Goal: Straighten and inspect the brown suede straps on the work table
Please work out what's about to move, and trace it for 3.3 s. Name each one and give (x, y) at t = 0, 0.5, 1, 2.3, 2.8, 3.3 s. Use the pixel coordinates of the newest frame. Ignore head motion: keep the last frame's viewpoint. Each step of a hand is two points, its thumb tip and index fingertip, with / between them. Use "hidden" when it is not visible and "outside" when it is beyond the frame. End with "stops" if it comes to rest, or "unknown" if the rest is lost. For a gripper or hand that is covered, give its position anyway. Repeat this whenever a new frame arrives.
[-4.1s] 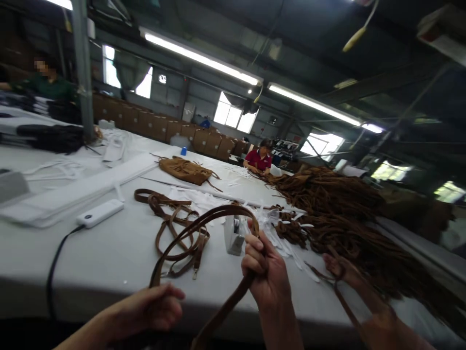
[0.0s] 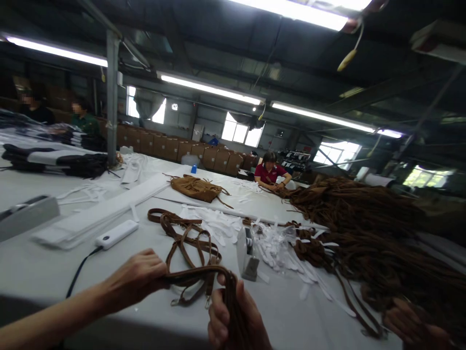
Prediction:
brown suede strap: (208, 273) (224, 295) (221, 304) (211, 336) (207, 327) outside
left hand: (167, 278)/(159, 282) (214, 293)/(219, 304) (215, 335)/(220, 299) (210, 349)/(214, 346) (199, 340)/outside outside
right hand: (240, 277)/(220, 281) (231, 266)/(229, 266) (381, 243)/(384, 266) (230, 298)/(220, 311) (249, 316)/(233, 330) (218, 343)/outside

